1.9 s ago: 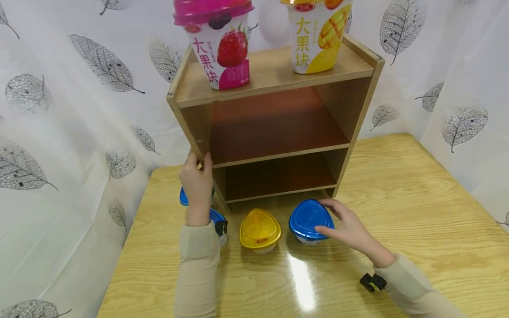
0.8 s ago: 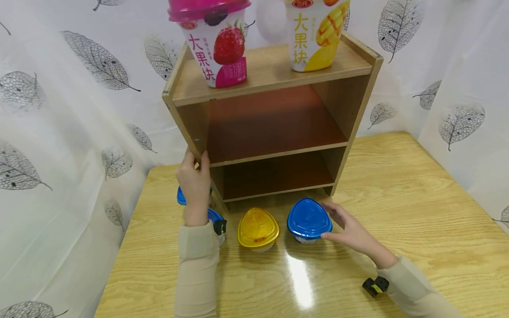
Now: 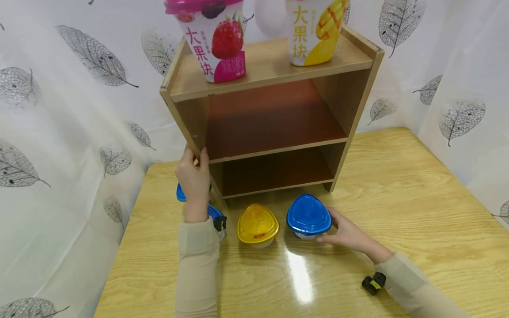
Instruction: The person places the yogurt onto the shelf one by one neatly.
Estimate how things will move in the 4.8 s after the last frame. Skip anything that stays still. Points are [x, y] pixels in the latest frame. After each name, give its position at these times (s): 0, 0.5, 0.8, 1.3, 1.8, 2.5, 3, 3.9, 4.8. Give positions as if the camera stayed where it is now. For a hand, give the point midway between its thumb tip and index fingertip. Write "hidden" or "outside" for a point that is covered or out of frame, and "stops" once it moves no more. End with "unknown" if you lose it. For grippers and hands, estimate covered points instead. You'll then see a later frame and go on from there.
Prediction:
right hand: [316, 223] [312, 220] [313, 217] [331, 201] [302, 212] [299, 215] [304, 220] [310, 208] [315, 203]

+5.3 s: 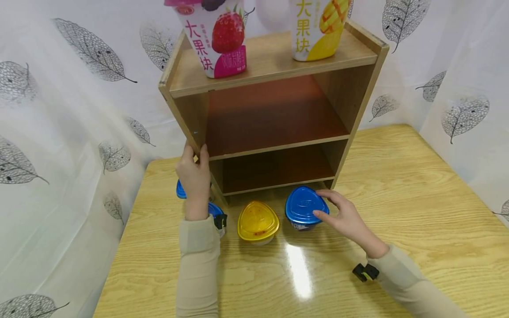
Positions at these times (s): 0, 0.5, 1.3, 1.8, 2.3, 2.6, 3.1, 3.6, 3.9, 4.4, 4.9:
blue-lidded blackberry yogurt cup: [305, 208] [305, 208] [305, 208] [305, 208] [305, 208] [305, 208] [305, 208] [305, 202] [305, 197] [299, 182] [285, 157]
right hand: [315, 202] [314, 201] [316, 210] [310, 212] [307, 214] [306, 214] [305, 213] [305, 207] [305, 202] [298, 190] [284, 166]

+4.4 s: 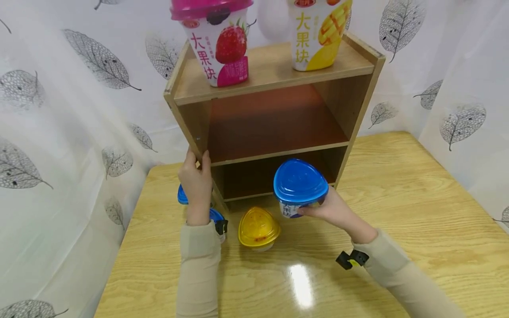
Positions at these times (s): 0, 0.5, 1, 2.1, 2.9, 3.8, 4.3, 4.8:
blue-lidded blackberry yogurt cup: [299, 187] [286, 162] [265, 143] [250, 133] [246, 130] [246, 130] [245, 129] [242, 127]
right hand: [298, 195] [285, 172] [264, 151] [254, 140] [255, 138] [261, 140] [259, 141] [256, 137]

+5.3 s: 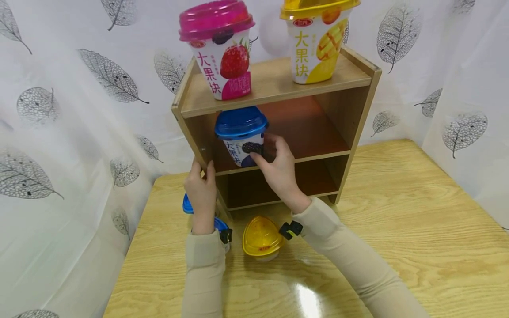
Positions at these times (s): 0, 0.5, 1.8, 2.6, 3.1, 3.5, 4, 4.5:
right hand: [256, 144] [255, 143] [272, 144] [338, 132] [362, 119] [348, 117] [347, 111] [346, 112]

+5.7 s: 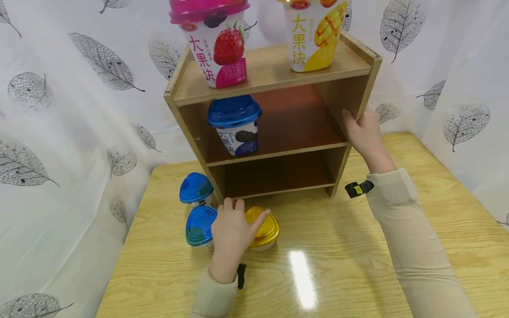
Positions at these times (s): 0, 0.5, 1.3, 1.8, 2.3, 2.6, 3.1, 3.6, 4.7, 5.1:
yellow-lidded mango yogurt cup: [259, 229] [259, 229] [258, 226] [257, 225] [258, 225] [258, 225] [259, 223] [259, 223] [261, 219] [261, 218]
left hand: [254, 209] [258, 214] [256, 213] [259, 209] [264, 214] [265, 217] [263, 217] [258, 218] [251, 218] [249, 216]

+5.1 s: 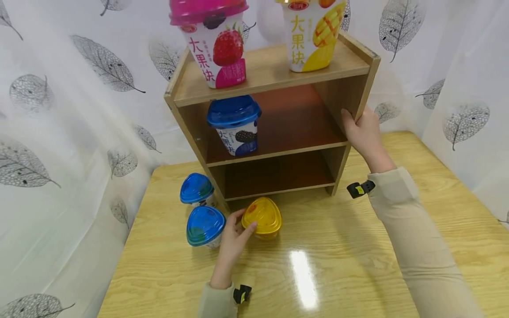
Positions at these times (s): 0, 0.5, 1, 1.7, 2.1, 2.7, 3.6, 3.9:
left hand: [249, 216] [247, 214] [246, 213] [256, 223] [259, 225] [263, 226] stops
right hand: [344, 104] [353, 97] stops

